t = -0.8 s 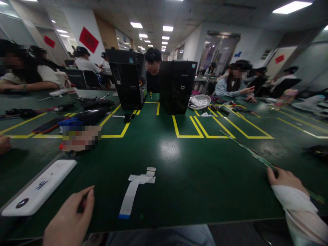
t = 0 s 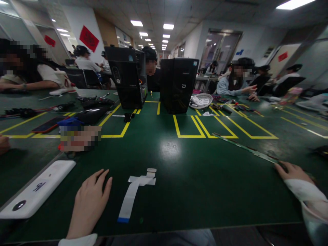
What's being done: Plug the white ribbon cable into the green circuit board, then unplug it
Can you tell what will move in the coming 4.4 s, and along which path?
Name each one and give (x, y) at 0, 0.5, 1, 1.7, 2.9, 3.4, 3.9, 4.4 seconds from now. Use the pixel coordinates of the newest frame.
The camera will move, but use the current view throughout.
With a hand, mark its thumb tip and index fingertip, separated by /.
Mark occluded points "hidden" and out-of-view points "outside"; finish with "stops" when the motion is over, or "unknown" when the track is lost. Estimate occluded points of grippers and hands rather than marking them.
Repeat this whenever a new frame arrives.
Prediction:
white ribbon cable: (133, 190) (133, 190) (133, 190) (133, 190) (146, 186) (154, 173) stops
long green circuit board: (252, 151) (231, 148) (183, 146) (154, 148) (149, 150) stops
left hand: (111, 179)/(107, 171) (112, 179)/(107, 171) (112, 179)/(107, 171) (112, 179)/(107, 171) (161, 183)/(167, 172) (169, 174)/(169, 161) stops
right hand: (276, 161)/(279, 163) (251, 154)/(253, 153) (203, 152)/(203, 146) (171, 159)/(175, 149) (170, 164)/(167, 153) (172, 162)/(168, 152) (173, 160)/(169, 151) (174, 160)/(169, 152)

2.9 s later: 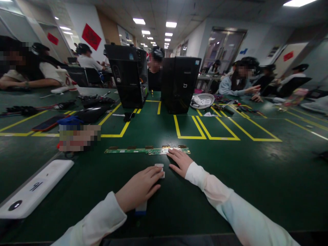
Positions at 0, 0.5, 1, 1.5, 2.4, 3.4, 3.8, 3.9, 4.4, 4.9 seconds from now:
white ribbon cable: (144, 187) (153, 175) (153, 173) (153, 173) (152, 172) (153, 173) (153, 172) (153, 172) (153, 172) (154, 174)
left hand: (159, 186)/(166, 174) (168, 176)/(169, 163) (170, 174)/(167, 160) (170, 174)/(168, 160) (152, 168)/(154, 160) (128, 182)/(127, 169) stops
right hand: (169, 165)/(166, 154) (171, 164)/(168, 154) (172, 161)/(168, 152) (173, 162)/(168, 153) (174, 161)/(168, 153) (165, 170)/(160, 159) (165, 172)/(161, 159) (165, 171)/(161, 159) (165, 173)/(161, 160) (166, 175)/(163, 162)

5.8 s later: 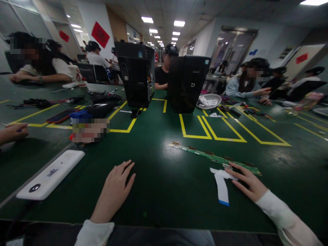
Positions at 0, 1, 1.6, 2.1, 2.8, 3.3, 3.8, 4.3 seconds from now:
white ribbon cable: (220, 181) (246, 168) (244, 152) (245, 150) (222, 146) (169, 149) (143, 186) (141, 189)
long green circuit board: (213, 157) (256, 160) (261, 152) stops
right hand: (234, 180)/(225, 170) (262, 181)/(263, 172) (255, 162)/(261, 162) (253, 156)/(259, 157) (233, 150)/(232, 148) (181, 149)/(179, 145) (161, 188)/(155, 171) (177, 160)/(176, 147)

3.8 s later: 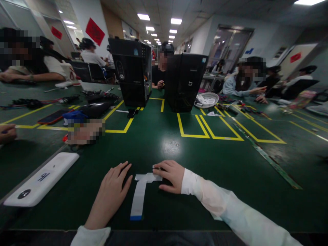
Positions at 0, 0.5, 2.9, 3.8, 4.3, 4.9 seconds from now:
long green circuit board: (258, 148) (258, 148) hidden (167, 146) (155, 146) (152, 148)
right hand: (159, 189)/(152, 172) (175, 160)/(174, 147) unknown

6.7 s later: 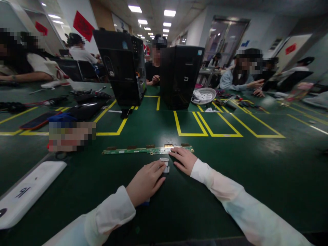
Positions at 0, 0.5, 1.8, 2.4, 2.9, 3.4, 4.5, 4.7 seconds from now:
left hand: (164, 178)/(168, 166) (167, 180)/(168, 164) (170, 177)/(168, 163) (170, 178)/(168, 163) (170, 178)/(168, 163) (171, 178)/(169, 162) (142, 174)/(144, 164) (128, 183)/(127, 171)

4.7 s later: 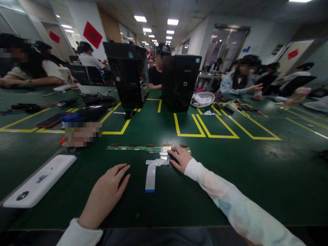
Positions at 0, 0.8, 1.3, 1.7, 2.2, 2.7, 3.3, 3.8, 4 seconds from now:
white ribbon cable: (152, 170) (151, 170) (156, 171) (182, 175) (209, 177) (234, 176) (246, 172) (242, 159) (240, 150)
long green circuit board: (149, 149) (148, 149) (152, 149) (173, 152) (200, 155) (230, 156) (246, 157) (252, 152) (254, 149)
right hand: (170, 161)/(168, 151) (166, 162)/(161, 154) (167, 168)/(164, 157) (192, 170)/(186, 160) (220, 172)/(212, 164) (247, 179)/(239, 168) (263, 180)/(254, 169) (258, 169)/(257, 163) (250, 158)/(256, 157)

